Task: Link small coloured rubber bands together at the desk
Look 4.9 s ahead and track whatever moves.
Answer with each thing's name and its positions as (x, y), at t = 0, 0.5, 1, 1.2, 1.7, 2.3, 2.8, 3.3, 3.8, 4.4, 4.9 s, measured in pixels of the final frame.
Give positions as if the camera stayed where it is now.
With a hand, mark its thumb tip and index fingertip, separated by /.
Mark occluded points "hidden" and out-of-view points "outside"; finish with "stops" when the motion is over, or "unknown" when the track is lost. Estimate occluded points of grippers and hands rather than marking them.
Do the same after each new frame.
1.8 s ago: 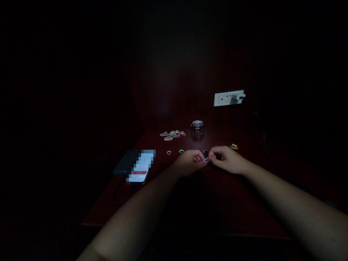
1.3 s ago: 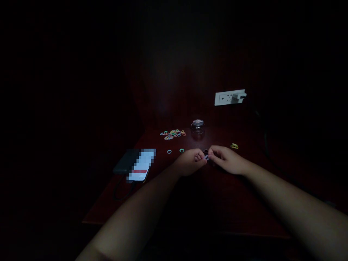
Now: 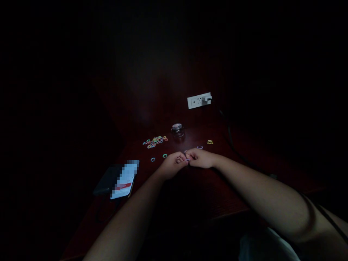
purple rubber band: (188, 161) (185, 156) (184, 158) (183, 158) (183, 156) (184, 157) (185, 158) stops
left hand: (189, 162)/(186, 163) (185, 158)/(184, 160) (184, 159)/(182, 162) (182, 159)/(182, 160) (182, 157)/(181, 160) (185, 158)/(182, 160) (185, 160)/(183, 161) stops
right hand: (189, 164)/(193, 162) (186, 156)/(189, 156) (187, 159)/(189, 159) (185, 158)/(188, 160) (184, 156)/(189, 156) (185, 157)/(187, 157) (187, 160)/(187, 159) (186, 159)/(188, 159) (187, 160)/(187, 159) (191, 160)/(190, 159) (189, 161)/(191, 160)

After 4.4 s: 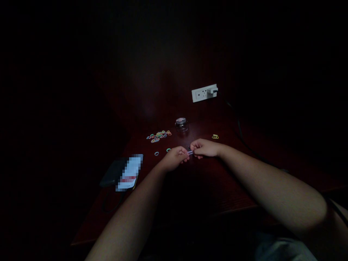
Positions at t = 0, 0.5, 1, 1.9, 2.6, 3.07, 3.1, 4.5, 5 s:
left hand: (190, 155)/(188, 156) (191, 155)/(189, 157) (191, 155)/(190, 156) (189, 152)/(188, 153) (189, 150)/(187, 154) (190, 152)/(188, 148) (190, 152)/(188, 149) (190, 153)/(189, 151) (190, 153)/(189, 152)
right hand: (195, 155)/(195, 154) (193, 155)/(196, 155) (193, 156)/(195, 156) (191, 155)/(191, 149) (188, 151)/(189, 151) (188, 149)/(191, 151) (188, 149)/(191, 151) (189, 155)/(191, 153) (189, 155)/(192, 155)

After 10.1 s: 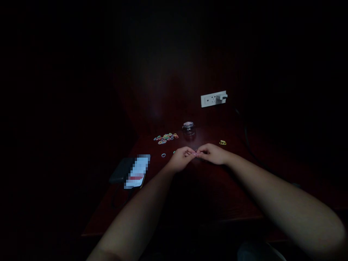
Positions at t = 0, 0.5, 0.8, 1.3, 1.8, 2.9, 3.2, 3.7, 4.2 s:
left hand: (196, 156)/(195, 155) (192, 150)/(191, 151) (197, 154)/(196, 155) (197, 153)/(196, 155) (193, 149)/(191, 150) (196, 155)/(193, 154) stops
right hand: (195, 156)/(199, 160) (197, 154)/(199, 158) (197, 154)/(200, 157) (198, 150)/(201, 155) (195, 154)/(199, 159) (196, 152)/(198, 154) (196, 154)/(198, 156) (195, 154)/(197, 154) (196, 151)/(198, 153)

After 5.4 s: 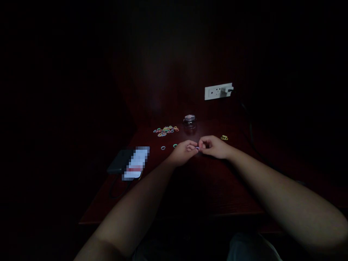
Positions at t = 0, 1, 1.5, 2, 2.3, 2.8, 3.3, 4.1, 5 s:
purple rubber band: (197, 149) (206, 134) (197, 146) (208, 137) (199, 148) (212, 139) stops
right hand: (199, 151)/(202, 151) (207, 138)/(210, 137) (198, 150)/(202, 149) (207, 139)/(212, 140) (199, 151)/(204, 152) (210, 140)/(214, 141) (213, 140)/(214, 140) (215, 140)/(217, 140) (215, 139)/(212, 137)

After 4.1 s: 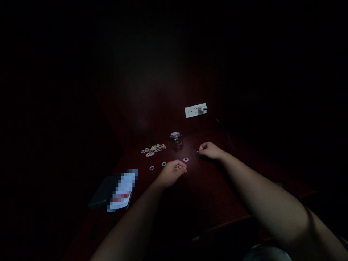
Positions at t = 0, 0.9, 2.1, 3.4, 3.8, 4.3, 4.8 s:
left hand: (186, 168)/(186, 168) (187, 171)/(187, 169) (186, 170)/(188, 168) (183, 169)/(184, 168) (172, 162)/(173, 161) (147, 157)/(147, 155) (150, 156)/(148, 157)
right hand: (200, 153)/(201, 153) (200, 152)/(198, 151) (201, 154)/(199, 153) (197, 159)/(194, 156) (194, 160)/(193, 154) (199, 158)/(193, 143) (200, 148)/(196, 141)

